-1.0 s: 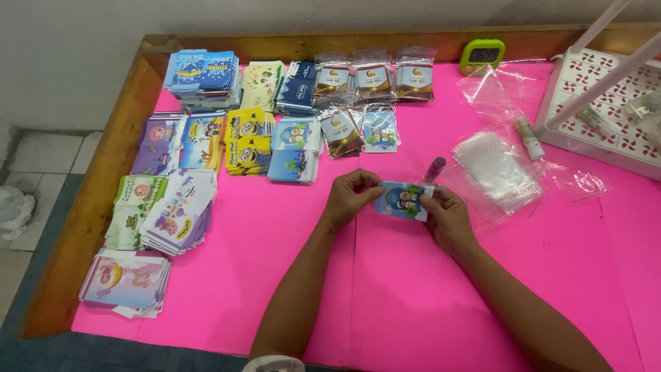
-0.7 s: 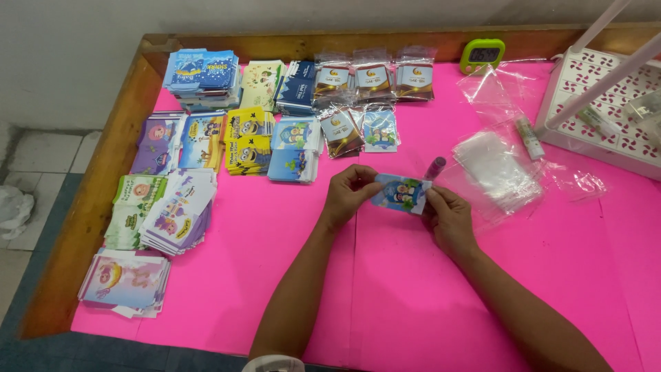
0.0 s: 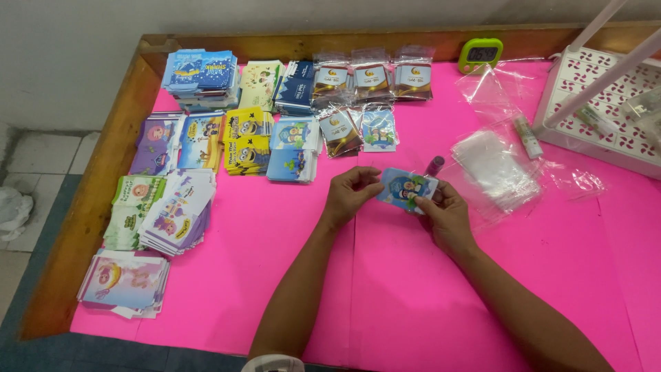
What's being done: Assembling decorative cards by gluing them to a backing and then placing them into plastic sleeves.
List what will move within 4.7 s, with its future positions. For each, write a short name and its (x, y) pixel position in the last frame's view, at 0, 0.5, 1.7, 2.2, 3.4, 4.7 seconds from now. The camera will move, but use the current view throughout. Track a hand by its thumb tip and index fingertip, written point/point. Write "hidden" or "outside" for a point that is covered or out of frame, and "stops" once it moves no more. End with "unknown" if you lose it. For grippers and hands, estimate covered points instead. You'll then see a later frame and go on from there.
blue cartoon card in clear plastic sleeve: (407, 191) (414, 194) (396, 214) (394, 215) (389, 183) (379, 125)
left hand: (384, 187)/(381, 174) (387, 190)/(386, 180) (381, 192)/(385, 186) (384, 190)/(384, 168) (380, 187)/(374, 151) (391, 140)/(372, 122)
right hand: (414, 198)/(422, 182) (411, 201)/(423, 182) (412, 201)/(412, 190) (408, 207)/(413, 183) (412, 201)/(415, 182) (405, 208)/(401, 200)

